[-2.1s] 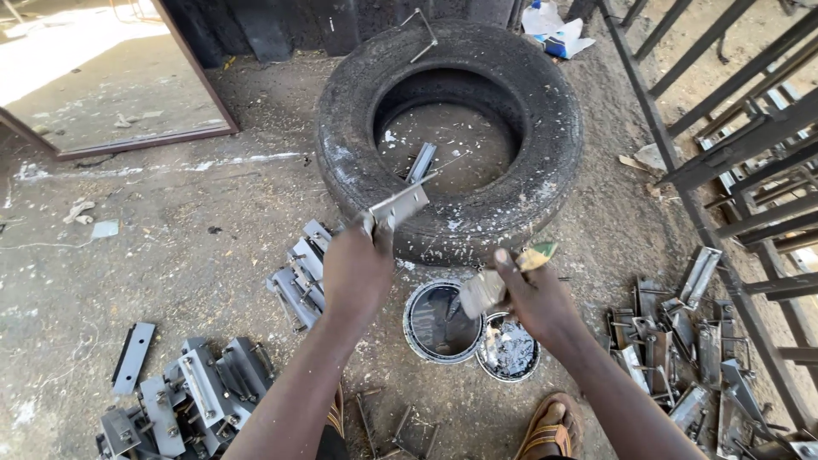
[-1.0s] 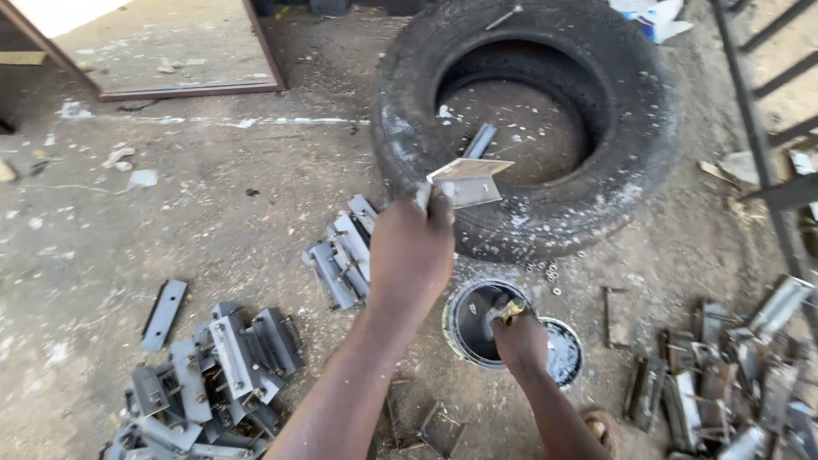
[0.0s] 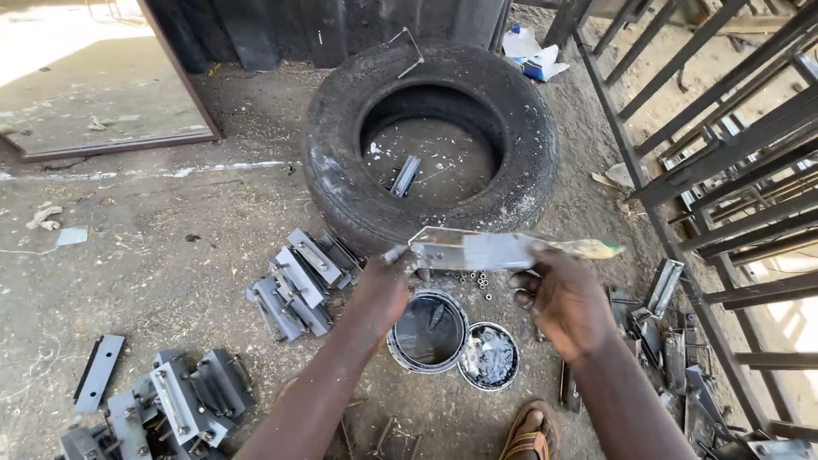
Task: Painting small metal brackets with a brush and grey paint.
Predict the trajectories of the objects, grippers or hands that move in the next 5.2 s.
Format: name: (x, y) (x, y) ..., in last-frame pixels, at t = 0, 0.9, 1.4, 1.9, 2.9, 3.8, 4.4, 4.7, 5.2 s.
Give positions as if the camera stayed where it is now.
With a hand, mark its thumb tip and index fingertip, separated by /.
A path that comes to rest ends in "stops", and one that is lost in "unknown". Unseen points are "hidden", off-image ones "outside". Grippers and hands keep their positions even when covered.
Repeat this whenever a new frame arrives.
metal angle bracket with holes: (454, 249) (466, 248) (467, 250) (470, 249) (479, 270) (466, 253) (477, 271) (478, 272) (472, 264)
paintbrush with green-tipped handle: (539, 250) (569, 241) (548, 250) (600, 235) (537, 247) (531, 235) (514, 251) stops
left hand: (419, 258)/(426, 278) (423, 253)/(431, 271) (426, 258)/(435, 276) (421, 255)/(430, 276) (430, 258)/(438, 282) (420, 258)/(430, 276) (442, 263)/(441, 286) stops
right hand: (538, 244)/(527, 248) (540, 241)/(541, 247) (536, 258)/(536, 239) (581, 241)/(578, 232) (513, 253)/(513, 227) (506, 261)/(507, 240) (490, 263)/(493, 243) (505, 258)/(502, 244) (509, 262)/(508, 246)

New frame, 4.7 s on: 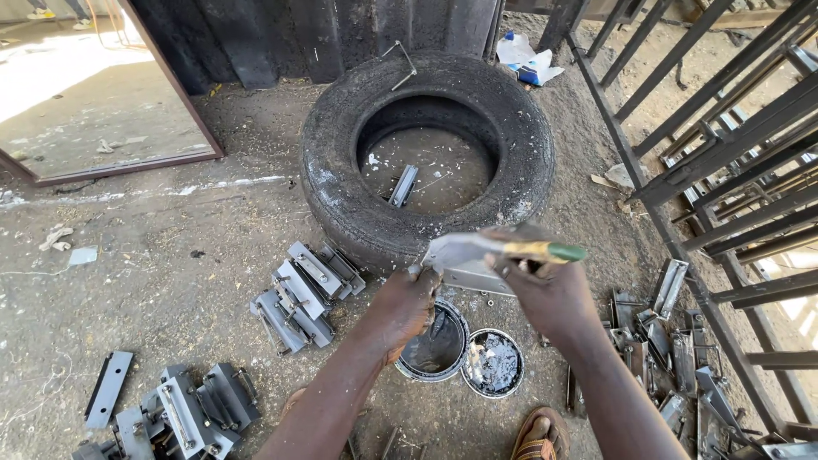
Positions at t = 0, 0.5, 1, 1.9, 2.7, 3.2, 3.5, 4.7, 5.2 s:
metal angle bracket with holes: (470, 276) (464, 268) (465, 263) (458, 234) (462, 243) (462, 246) (462, 245) (476, 263) (481, 271)
paintbrush with green-tipped handle: (506, 250) (504, 252) (517, 246) (560, 231) (589, 242) (605, 227) (591, 233) (523, 245) (515, 243)
left hand: (432, 268)/(440, 292) (432, 264)/(437, 288) (426, 262)/(433, 284) (410, 249)/(407, 265) (413, 255)/(408, 268) (414, 260)/(408, 271) (417, 259)/(408, 271) (444, 273)/(435, 285) (449, 278)/(452, 294)
right hand: (494, 260)/(490, 247) (497, 265)/(497, 248) (496, 252)/(495, 234) (541, 251)/(545, 235) (558, 252)/(560, 241) (585, 246)/(592, 230) (562, 247)/(564, 231) (501, 251)/(493, 238) (502, 250)/(488, 236)

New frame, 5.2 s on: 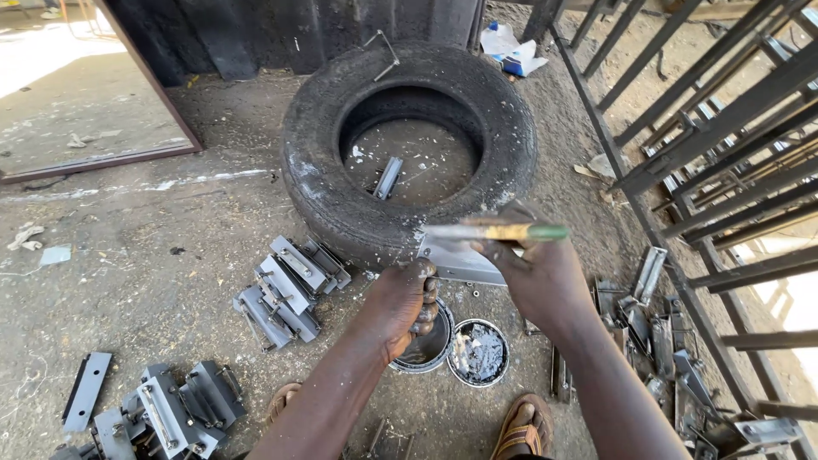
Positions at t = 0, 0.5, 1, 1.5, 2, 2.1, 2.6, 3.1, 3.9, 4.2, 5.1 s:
metal angle bracket with holes: (463, 262) (463, 256) (479, 273) (465, 265) (462, 260) (455, 254) (441, 222) (449, 215) (450, 222) (443, 224) (461, 245)
paintbrush with green-tipped handle: (495, 233) (548, 234) (511, 241) (537, 257) (545, 236) (562, 232) (594, 208) (613, 197) (605, 214) (615, 203) (616, 206)
left hand: (430, 269)/(434, 285) (424, 262)/(420, 280) (444, 275)/(444, 292) (428, 274)/(427, 291) (419, 272)/(424, 290) (416, 265)/(418, 284) (402, 243)/(400, 259) (402, 237)/(390, 259) (402, 237)/(386, 258) (393, 237)/(385, 258) (416, 255)/(425, 262)
right hand: (482, 240)/(468, 227) (526, 244)/(520, 238) (503, 261)/(490, 247) (544, 279)/(546, 270) (531, 254)/(531, 244) (546, 255)/(551, 245) (571, 217)/(568, 217) (596, 196)/(599, 206) (573, 228)/(578, 209) (581, 221)/(581, 210) (592, 228)/(596, 222)

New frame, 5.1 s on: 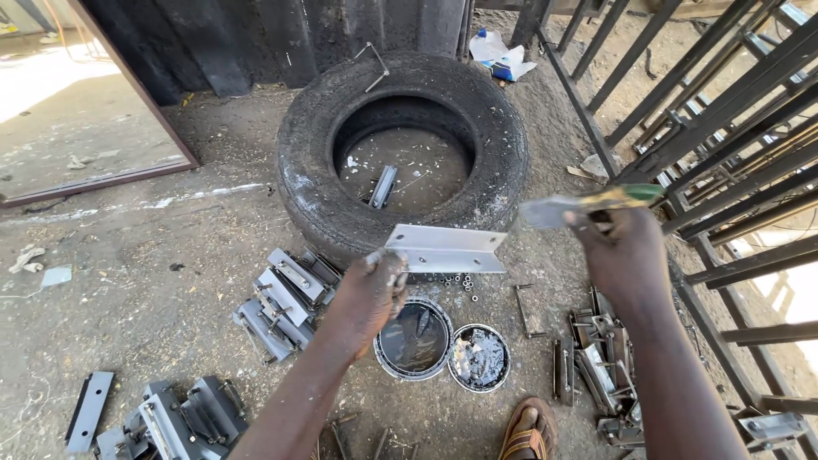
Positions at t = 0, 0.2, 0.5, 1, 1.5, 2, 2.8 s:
metal angle bracket with holes: (445, 249) (403, 232) (374, 260) (373, 264) (386, 304) (384, 330) (336, 279)
paintbrush with green-tipped handle: (592, 203) (613, 208) (487, 225) (395, 280) (406, 277) (395, 293) (432, 249)
left hand: (399, 261)/(411, 267) (364, 245)/(371, 260) (364, 268)/(360, 287) (385, 285)/(385, 306) (378, 277)/(390, 297) (368, 310)/(361, 305) (298, 286)/(309, 287)
right hand: (570, 226)/(574, 220) (588, 218)/(583, 211) (487, 273)/(481, 240) (395, 305)/(397, 279) (404, 287)/(411, 284) (387, 303)/(396, 301) (428, 236)/(414, 232)

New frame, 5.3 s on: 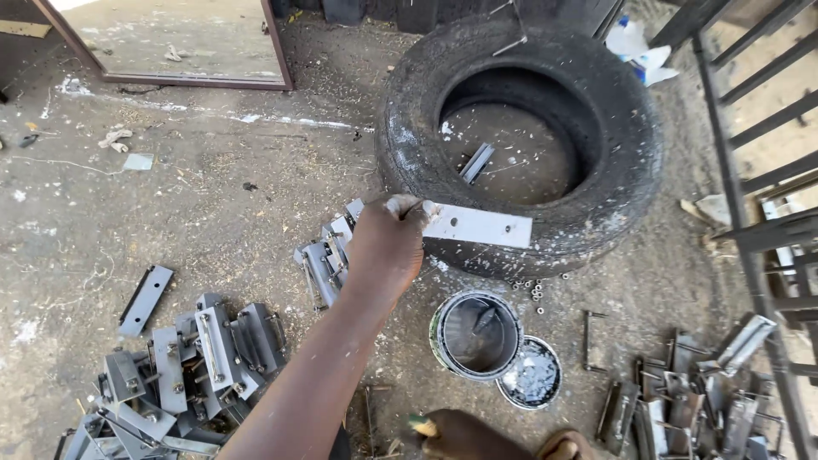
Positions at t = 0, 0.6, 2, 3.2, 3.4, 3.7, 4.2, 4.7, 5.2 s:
metal angle bracket with holes: (473, 226) (497, 281) (506, 285) (517, 288) stops
paintbrush with green-tipped handle: (423, 425) (641, 328) (610, 325) (624, 323) (626, 321) (616, 321) (620, 324) stops
square metal U-bolt: (591, 341) (542, 287) (518, 291) (531, 292) stops
left hand: (427, 211)/(431, 211) (461, 248)/(457, 256) (480, 248)/(463, 236) (488, 251)/(481, 258) (484, 252)/(478, 258) (482, 251)/(475, 255) (486, 251)/(482, 258) stops
right hand: (427, 449)/(435, 449) (598, 314)/(573, 321) (571, 325)/(561, 335) (584, 320)/(571, 322) (586, 318)/(577, 328) (576, 320)/(574, 336) (580, 319)/(573, 325) (585, 317)/(574, 322) (581, 323)/(573, 327)

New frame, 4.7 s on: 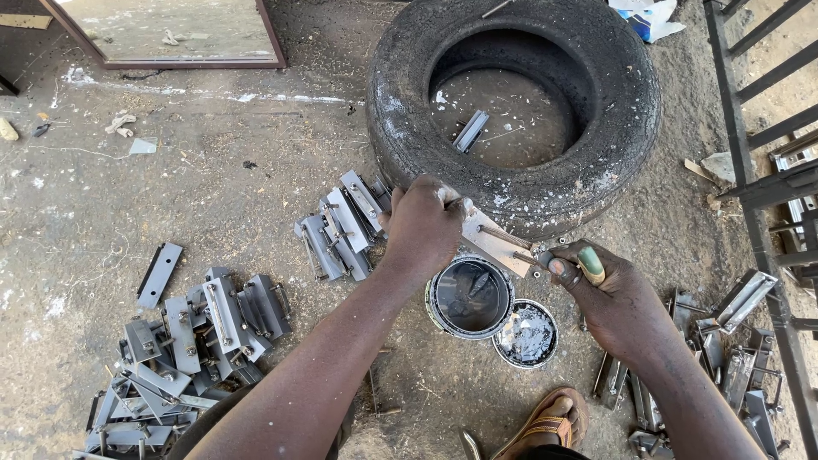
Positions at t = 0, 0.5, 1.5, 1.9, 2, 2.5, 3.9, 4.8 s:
metal angle bracket with holes: (492, 240) (491, 241) (487, 252) (487, 262) (488, 263) (504, 265) (507, 296) (508, 339)
paintbrush with green-tipped handle: (591, 267) (589, 270) (584, 277) (588, 275) (587, 273) (562, 285) (591, 275) (567, 301)
square metal U-bolt: (521, 249) (521, 251) (517, 261) (517, 268) (518, 268) (519, 266) (511, 309) (491, 338)
left hand: (459, 205)/(455, 207) (461, 204)/(458, 211) (462, 212)/(463, 231) (466, 218)/(462, 237) (466, 218)/(461, 238) (483, 236)/(485, 252) (490, 268)/(507, 266) (514, 261)/(514, 247)
right hand: (553, 263)/(545, 270) (550, 269)/(544, 275) (548, 274)/(545, 288) (549, 274)/(545, 292) (546, 274)/(540, 286) (536, 281)/(532, 287) (555, 284)/(544, 260) (535, 305)/(557, 345)

